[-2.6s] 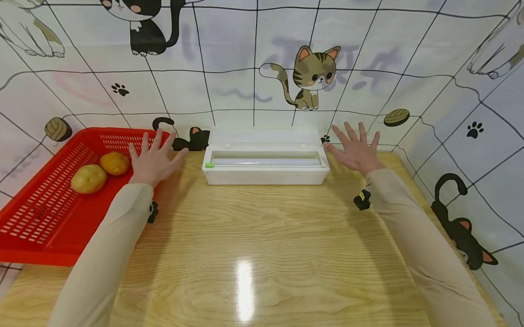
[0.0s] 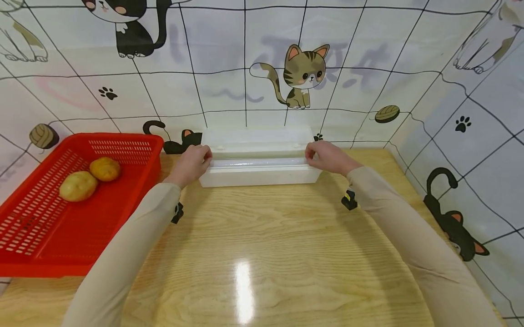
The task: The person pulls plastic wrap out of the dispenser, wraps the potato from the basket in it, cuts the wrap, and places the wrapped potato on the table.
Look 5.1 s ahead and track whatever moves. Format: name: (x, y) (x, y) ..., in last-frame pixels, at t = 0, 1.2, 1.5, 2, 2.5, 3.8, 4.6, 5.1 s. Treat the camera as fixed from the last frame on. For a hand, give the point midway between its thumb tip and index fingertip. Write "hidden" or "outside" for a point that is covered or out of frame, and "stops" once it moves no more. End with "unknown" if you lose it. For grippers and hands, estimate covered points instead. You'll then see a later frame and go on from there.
clear plastic wrap: (259, 163) (258, 163) (258, 161) (258, 155) (257, 153) (257, 146) (258, 141) (257, 137)
left hand: (213, 160) (214, 160) (213, 158) (213, 149) (212, 143) (208, 130) (206, 121) (205, 116)
right hand: (312, 160) (308, 164) (309, 160) (309, 150) (309, 145) (312, 130) (314, 118) (315, 112)

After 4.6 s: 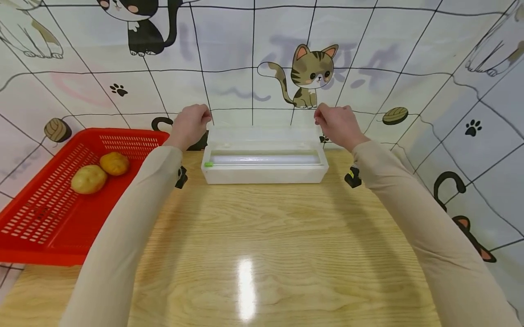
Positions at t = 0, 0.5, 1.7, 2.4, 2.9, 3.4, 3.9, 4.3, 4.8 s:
clear plastic wrap: (264, 140) (263, 136) (264, 130) (265, 127) (265, 125) (265, 121) (266, 119) (266, 117) (266, 113)
left hand: (213, 119) (212, 114) (209, 101) (208, 95) (208, 89) (205, 83) (205, 76) (202, 71) (199, 63)
right hand: (320, 118) (322, 113) (326, 98) (328, 92) (329, 87) (331, 81) (334, 75) (336, 68) (337, 59)

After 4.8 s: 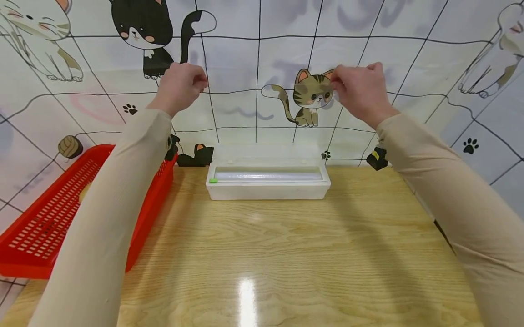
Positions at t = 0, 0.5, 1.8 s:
clear plastic wrap: (269, 130) (269, 126) (269, 117)
left hand: (208, 85) (206, 75) (198, 53)
right hand: (336, 81) (340, 73) (349, 50)

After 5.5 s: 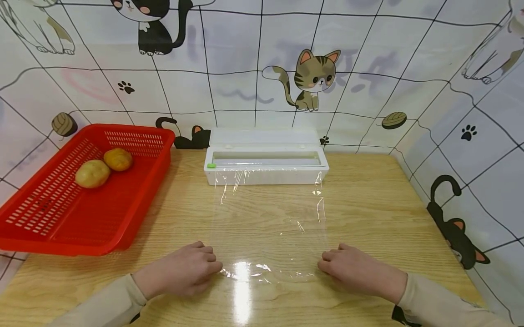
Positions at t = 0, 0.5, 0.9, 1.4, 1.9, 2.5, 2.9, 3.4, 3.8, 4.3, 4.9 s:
orange-brown potato: (118, 160) (118, 160) (118, 160) (118, 160) (118, 160) (118, 160) (118, 160) (118, 160) (118, 160) (123, 161) (133, 157)
left hand: (214, 279) (209, 284) (200, 289) (202, 283) (195, 237) (163, 173) (144, 160) (133, 160) (121, 165) (126, 160) (136, 159)
right hand: (332, 276) (331, 279) (332, 280) (329, 275) (328, 270) (326, 270) stops

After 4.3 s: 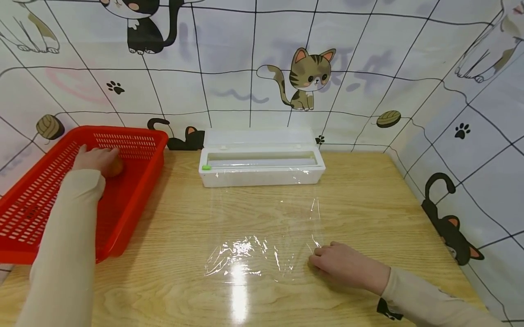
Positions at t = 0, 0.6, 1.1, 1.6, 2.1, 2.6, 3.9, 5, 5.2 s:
orange-brown potato: (113, 166) (123, 161) (129, 163) (144, 155) (177, 168) (211, 187) (273, 233) (276, 234) (275, 237)
left hand: (117, 163) (127, 161) (134, 163) (148, 158) (183, 171) (215, 189) (278, 235) (282, 236) (282, 239)

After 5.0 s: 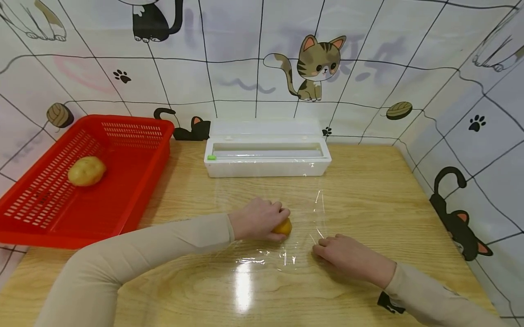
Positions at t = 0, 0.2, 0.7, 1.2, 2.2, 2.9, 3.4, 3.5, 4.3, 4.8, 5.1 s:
clear plastic wrap: (269, 218) (270, 219) (270, 218) (270, 218) (269, 213) (269, 209) stops
left hand: (286, 228) (286, 231) (287, 231) (288, 233) (238, 260) (221, 252) (222, 239) (221, 237) (222, 228) (227, 221) (227, 220)
right hand: (324, 260) (324, 260) (325, 260) (324, 260) (330, 245) (331, 230) (329, 222) (329, 222) (324, 221) (324, 218) (322, 223)

